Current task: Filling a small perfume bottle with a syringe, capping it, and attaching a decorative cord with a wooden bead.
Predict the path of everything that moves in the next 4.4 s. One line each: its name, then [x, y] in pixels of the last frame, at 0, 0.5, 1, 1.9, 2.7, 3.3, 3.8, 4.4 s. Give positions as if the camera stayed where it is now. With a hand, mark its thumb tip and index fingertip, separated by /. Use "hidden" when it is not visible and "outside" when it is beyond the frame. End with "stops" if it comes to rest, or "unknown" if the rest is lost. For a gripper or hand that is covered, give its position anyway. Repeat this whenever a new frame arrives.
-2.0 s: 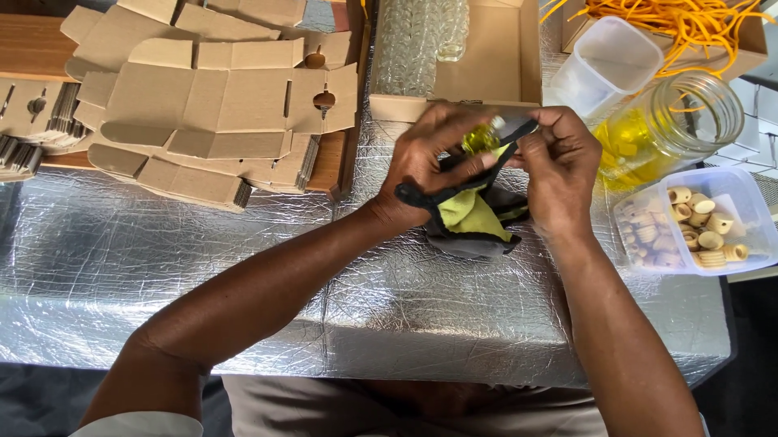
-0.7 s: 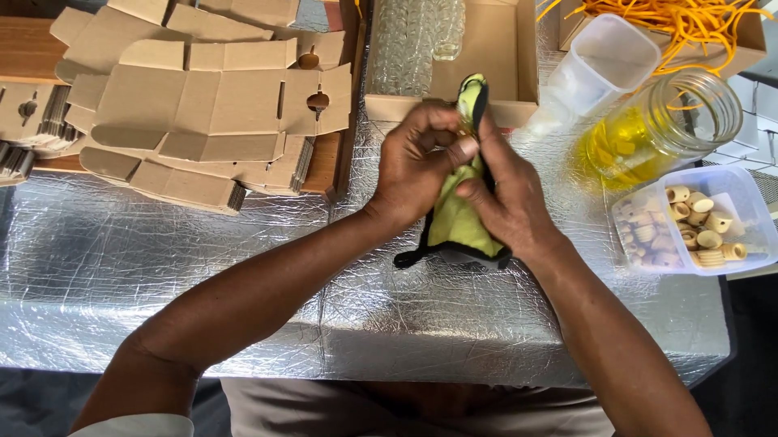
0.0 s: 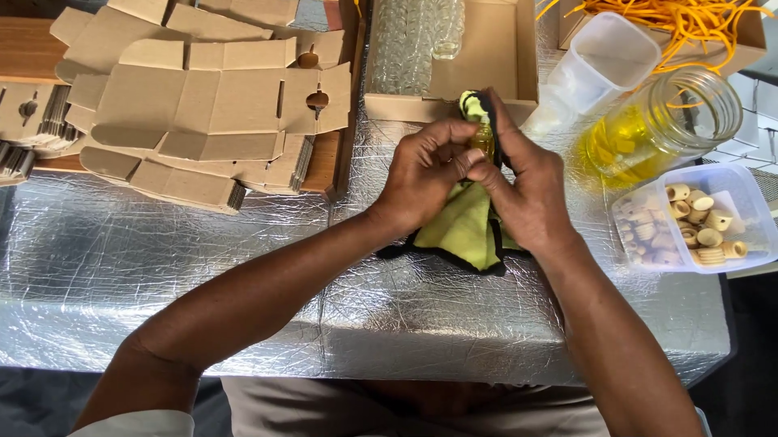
left hand: [480, 146]/[478, 123] [447, 122]/[465, 105] [459, 135]/[467, 120] [460, 137]/[473, 124] [467, 139]/[478, 127] [468, 133]/[485, 125] [473, 137]/[489, 144] [470, 134]/[479, 149]
right hand: [468, 172]/[493, 95] [462, 164]/[485, 95] [479, 156]/[492, 111] [478, 150]/[490, 122] [477, 152]/[485, 129] [483, 148]/[493, 130] [473, 149]/[467, 112] [448, 204]/[484, 93]

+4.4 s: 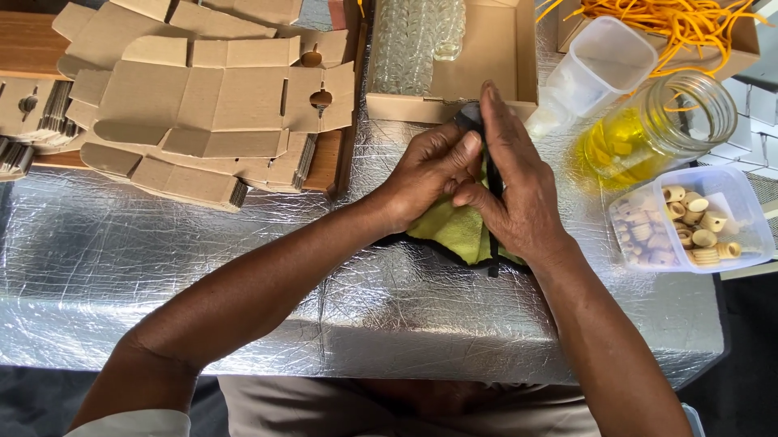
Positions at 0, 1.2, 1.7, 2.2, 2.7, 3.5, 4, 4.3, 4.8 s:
yellow-green and grey cloth: [459, 226] [457, 222] [458, 221] [458, 218] [458, 215] [455, 217] [472, 230] stops
small glass bottle of yellow perfume: hidden [465, 147] [463, 147] [465, 144] [472, 138] [479, 155] [484, 165] [478, 158] [472, 164]
left hand: [472, 134]/[480, 150] [456, 120]/[467, 121] [449, 124]/[474, 135] [458, 129]/[475, 124] [458, 128]/[469, 111] [483, 126]/[493, 112] [483, 151]/[496, 166] [473, 140]/[492, 154] [472, 135]/[488, 145]
right hand: [451, 203]/[487, 93] [442, 196]/[471, 104] [466, 151]/[480, 122] [469, 149]/[476, 111] [470, 147]/[482, 114] [465, 151]/[478, 106] [482, 149]/[482, 109] [502, 133]/[494, 117] [494, 138]/[493, 134]

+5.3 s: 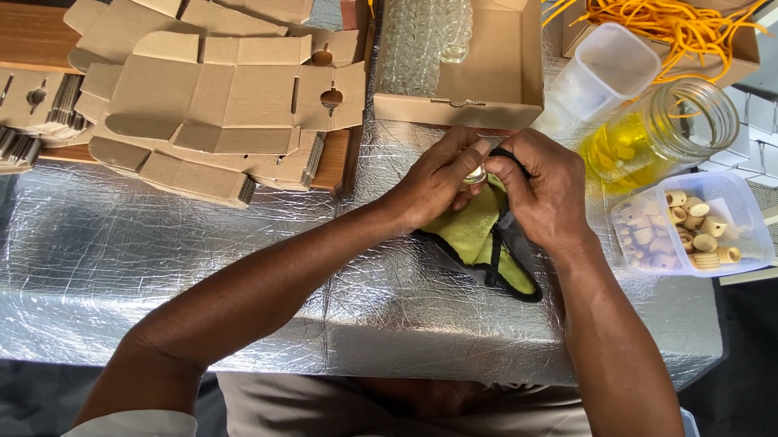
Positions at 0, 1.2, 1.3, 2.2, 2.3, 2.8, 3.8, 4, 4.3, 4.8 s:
yellow-green and grey cloth: [479, 231] [475, 227] [475, 231] [448, 249] [437, 265] [388, 283] [262, 231] stops
small glass bottle of yellow perfume: [474, 172] [470, 152] [476, 158] [485, 115] [498, 106] [432, 262] [492, 132] [480, 146] [487, 146] [468, 149]
left hand: [482, 144]/[490, 152] [459, 118]/[475, 130] [477, 133]/[478, 138] [490, 111]/[510, 83] [515, 118]/[527, 81] [440, 271]/[455, 259] [511, 139]/[511, 112] [498, 158]/[497, 133] [498, 156]/[498, 137] [479, 163]/[484, 121]
right hand: [489, 152]/[493, 163] [515, 140]/[492, 108] [493, 152]/[488, 115] [461, 229]/[454, 185] [452, 241]/[447, 207] [472, 187]/[449, 167] [490, 152]/[484, 168] [494, 156]/[488, 151] [522, 144]/[510, 125] [741, 120]/[728, 113]

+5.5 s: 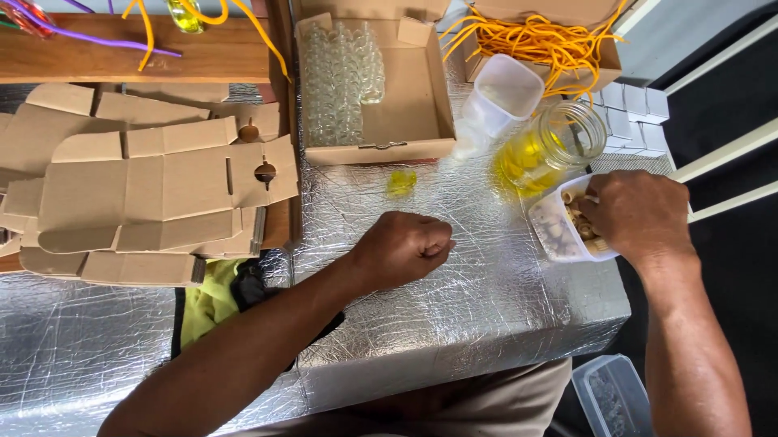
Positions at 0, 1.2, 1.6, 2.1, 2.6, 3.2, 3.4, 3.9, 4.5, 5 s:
wooden bead cap: hidden [459, 239] [457, 237] [454, 231] [446, 227] [438, 223] [449, 233] stops
orange cord: hidden [591, 39] [573, 39] [576, 108] [582, 246] [491, 310] [493, 312] [502, 343] [491, 257] [492, 259]
left hand: [444, 243]/[423, 257] [464, 252]/[465, 235] [462, 248]/[462, 232] [458, 238]/[465, 227] [448, 222]/[455, 216] [433, 210]/[454, 210] [446, 225]/[467, 218] [454, 230]/[464, 220] stops
right hand: [577, 199]/[596, 205] [581, 47]/[587, 34] [578, 35]/[570, 36] unknown

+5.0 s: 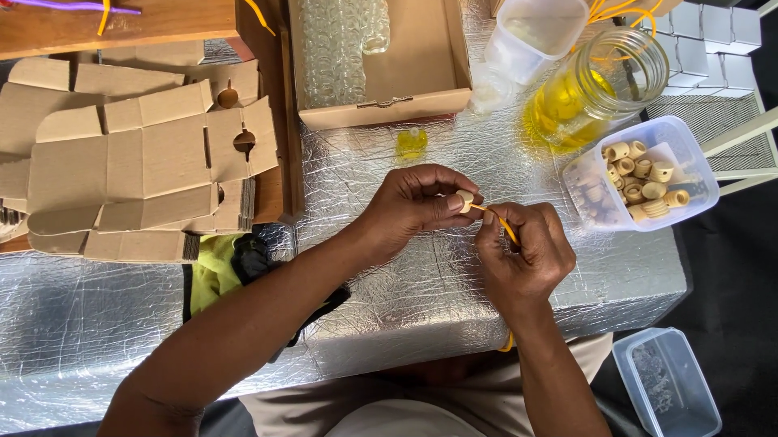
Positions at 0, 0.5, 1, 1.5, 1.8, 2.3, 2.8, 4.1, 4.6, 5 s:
wooden bead cap: [464, 200] [469, 204] [472, 209] [475, 212] [473, 207] [470, 201] [471, 201] [470, 212] [460, 204] [456, 207]
left hand: [467, 198]/[475, 185] [471, 211]/[475, 191] [476, 223]/[480, 192] [476, 223]/[480, 201] [472, 214]/[475, 195] [472, 211]/[474, 193] [471, 212]/[475, 193] [478, 226]/[486, 198] [470, 219]/[472, 190] [468, 222]/[467, 195]

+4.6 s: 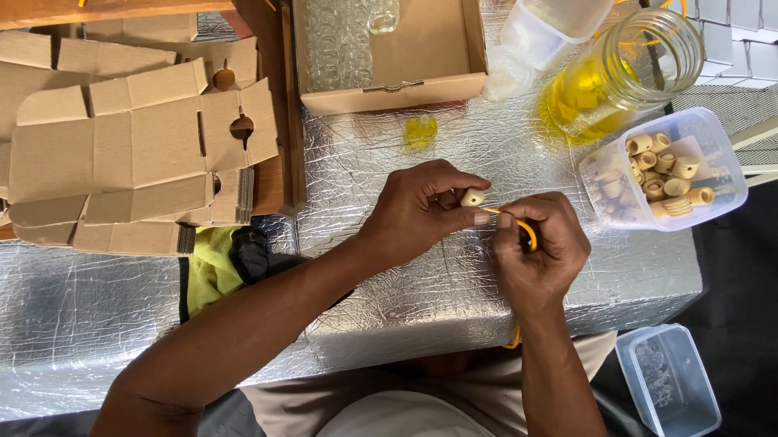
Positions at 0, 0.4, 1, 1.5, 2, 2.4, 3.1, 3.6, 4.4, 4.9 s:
wooden bead cap: [473, 198] [468, 201] [483, 193] [481, 196] [482, 196] [480, 198] [488, 211] [490, 219] [490, 221] [491, 225]
left hand: [483, 214]/[485, 184] [480, 217]/[480, 189] [473, 203]/[487, 177] [478, 206]/[484, 184] [481, 207]/[487, 178] [479, 210]/[487, 187] [494, 228]/[498, 195] [495, 233]/[501, 202] [494, 235]/[503, 207] [495, 238]/[505, 209]

